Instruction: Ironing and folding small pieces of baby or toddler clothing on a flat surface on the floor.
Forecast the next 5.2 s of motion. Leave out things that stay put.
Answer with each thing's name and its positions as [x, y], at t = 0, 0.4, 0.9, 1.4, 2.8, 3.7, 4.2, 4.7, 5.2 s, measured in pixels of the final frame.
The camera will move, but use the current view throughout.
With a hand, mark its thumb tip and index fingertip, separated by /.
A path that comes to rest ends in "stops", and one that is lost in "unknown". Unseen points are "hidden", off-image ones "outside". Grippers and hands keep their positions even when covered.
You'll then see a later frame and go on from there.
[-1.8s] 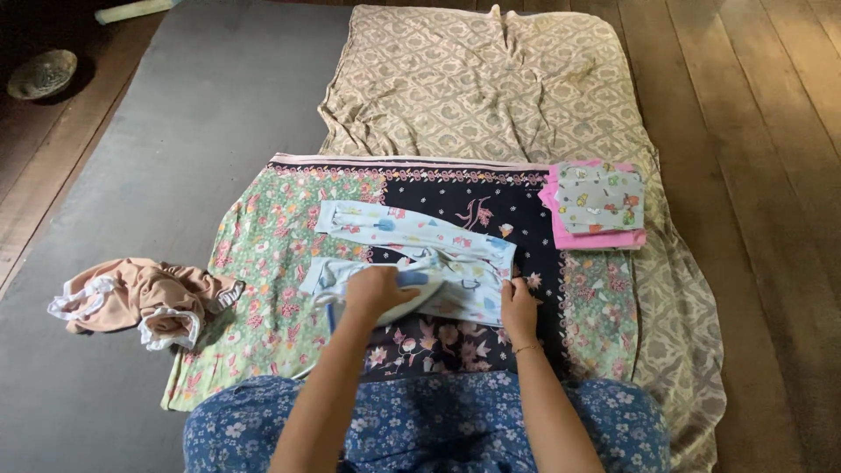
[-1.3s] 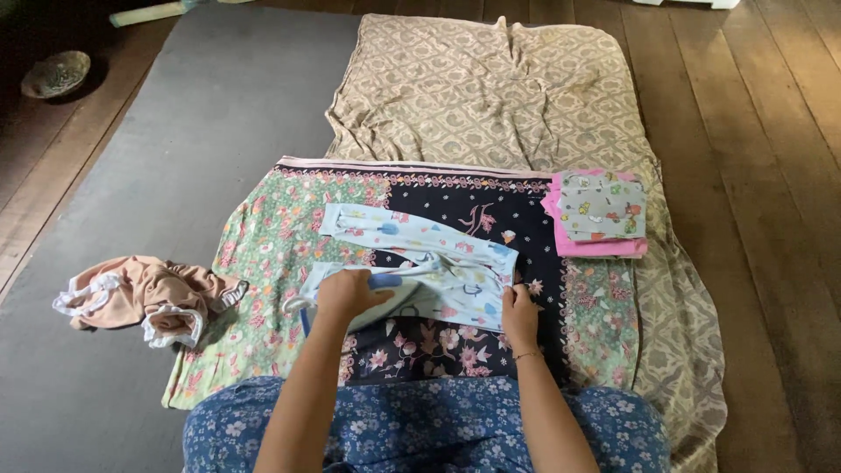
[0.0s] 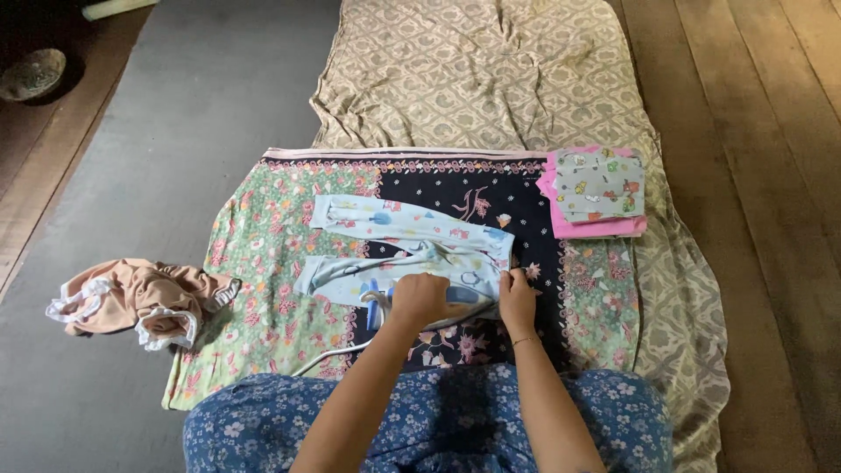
blue and white clothes iron: [424, 304] [410, 305] [370, 295] [404, 307] [406, 299] [439, 301] [445, 293] [439, 293] [439, 277]
left hand: [471, 310]/[438, 296] [446, 304]/[418, 293] [406, 290]/[378, 281] [444, 308]/[413, 297] [445, 294]/[414, 288] [474, 295]/[475, 260] [480, 275]/[474, 248] [473, 281]/[470, 253] [471, 257]/[463, 231]

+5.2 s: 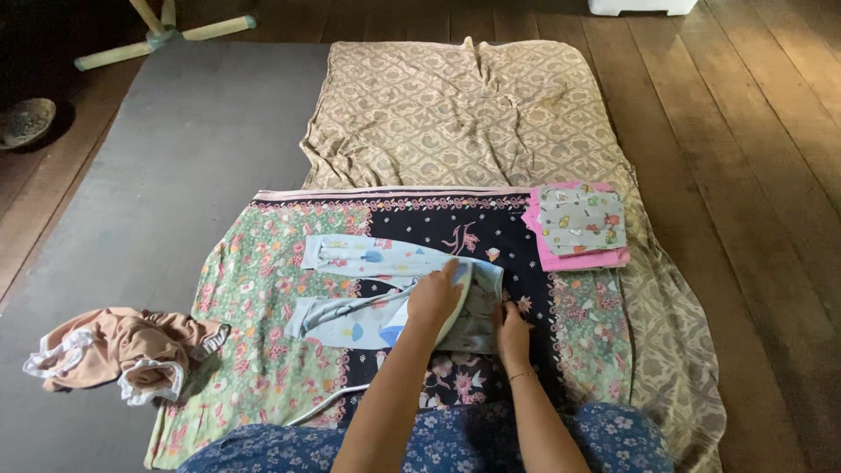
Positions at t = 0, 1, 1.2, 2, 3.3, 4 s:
blue and white clothes iron: [430, 307] [436, 317] [433, 319] [421, 314] [392, 293] [364, 279]
left hand: [461, 286]/[452, 260] [471, 304]/[466, 276] [466, 295]/[455, 269] [452, 291]/[442, 265] [412, 264]/[398, 242] [381, 247]/[363, 231]

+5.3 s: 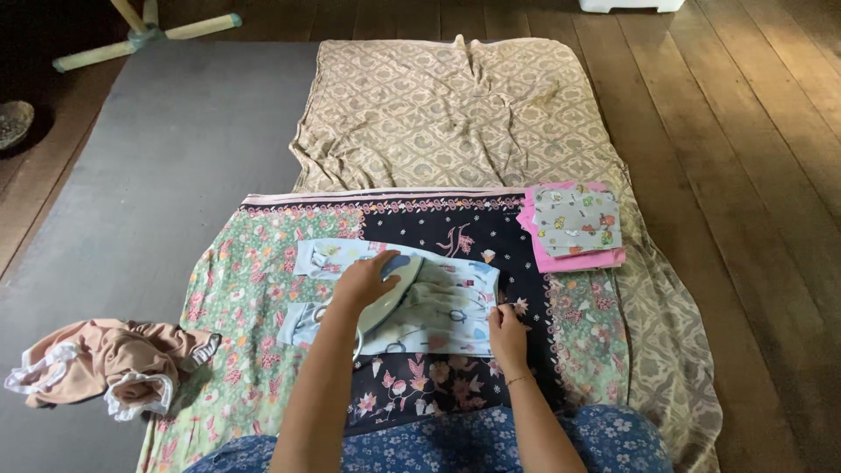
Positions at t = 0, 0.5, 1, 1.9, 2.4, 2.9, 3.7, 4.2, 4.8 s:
blue and white clothes iron: [376, 294] [366, 329] [418, 328] [438, 328] [441, 332] [441, 341] [436, 345] [439, 319] [419, 336]
left hand: [399, 280]/[396, 253] [389, 318]/[387, 287] [445, 319]/[447, 289] [469, 319]/[469, 290] [473, 320]/[471, 291] [476, 327]/[472, 300] [472, 329]/[464, 303] [474, 301]/[465, 276] [451, 318]/[445, 291]

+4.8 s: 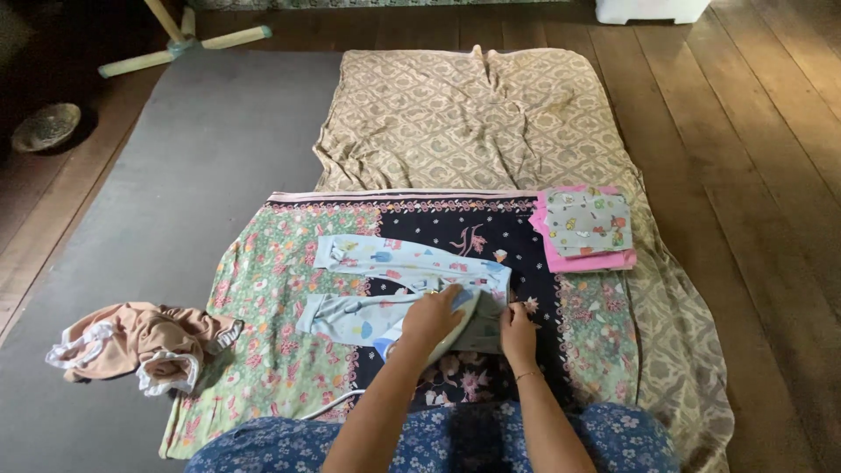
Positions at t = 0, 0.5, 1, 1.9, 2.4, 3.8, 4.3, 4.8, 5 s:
blue and white clothes iron: [430, 328] [416, 328] [404, 329] [380, 333] [357, 326] [374, 324] [409, 313] [427, 317] [425, 323]
left hand: [462, 313]/[456, 286] [446, 315]/[442, 287] [429, 318]/[426, 291] [409, 319]/[401, 297] [385, 311]/[375, 289] [401, 315]/[396, 292] [441, 301]/[433, 279] [457, 305]/[448, 283] [458, 316]/[451, 294]
right hand: [505, 308]/[506, 309] [504, 308]/[504, 309] [501, 308]/[504, 309] [459, 329]/[466, 299] [458, 327]/[465, 298] [459, 323]/[466, 295] [461, 321]/[477, 288] [462, 329]/[483, 296] [466, 330]/[486, 296]

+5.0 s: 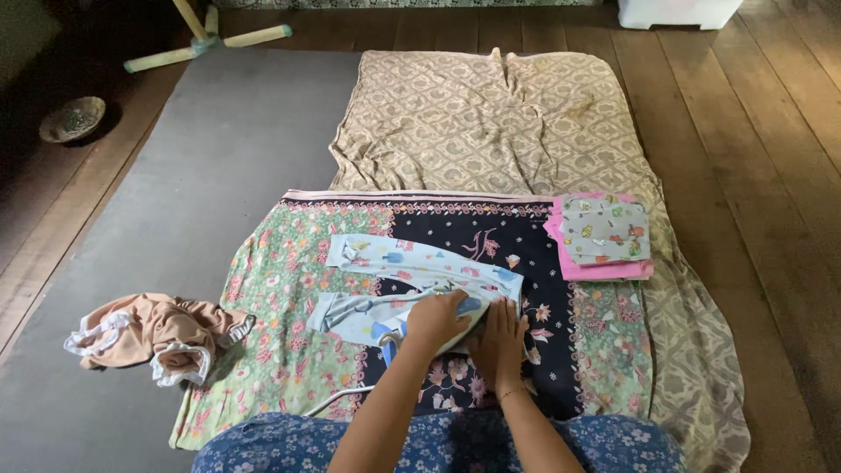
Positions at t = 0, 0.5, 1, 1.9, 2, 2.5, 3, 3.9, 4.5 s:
blue and white clothes iron: [435, 326] [446, 330] [453, 331] [456, 332] [453, 327] [454, 320] [441, 330] [421, 342] [441, 325]
left hand: [469, 320]/[463, 298] [478, 325]/[474, 302] [495, 324]/[485, 302] [496, 322]/[484, 303] [492, 313]/[481, 295] [488, 304]/[479, 286] [477, 318]/[467, 295] [452, 330]/[444, 305] [475, 310]/[465, 290]
right hand: [476, 334]/[498, 301] [516, 319]/[521, 297] [518, 314]/[524, 313] [521, 312]/[525, 314] [517, 312]/[524, 315] [518, 319]/[524, 313] [510, 319]/[523, 323] [512, 318]/[525, 324] [515, 321]/[523, 316]

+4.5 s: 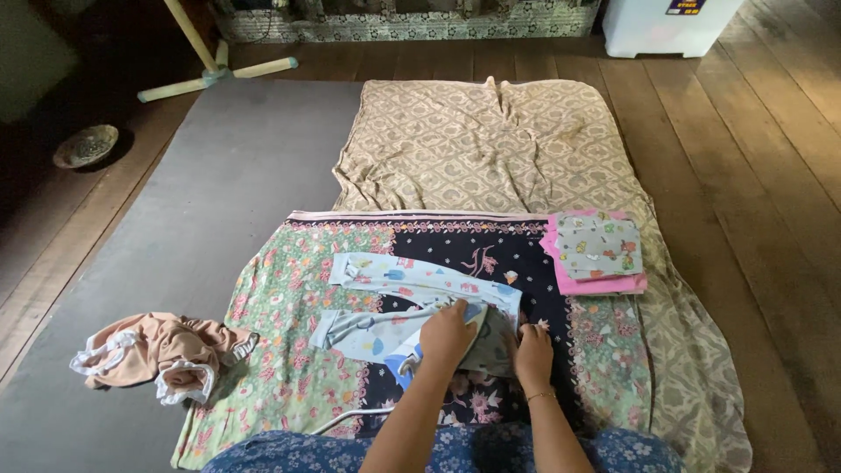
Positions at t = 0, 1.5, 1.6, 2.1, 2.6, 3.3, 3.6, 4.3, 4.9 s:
blue and white clothes iron: [440, 342] [400, 358] [399, 358] [395, 358] [412, 359] [443, 348] [443, 348] [442, 342] [441, 353]
left hand: [473, 325]/[463, 306] [427, 347]/[419, 323] [428, 351]/[420, 326] [424, 344]/[415, 321] [443, 353]/[439, 327] [476, 351]/[472, 325] [473, 351]/[473, 324] [476, 334]/[467, 310] [473, 351]/[469, 326]

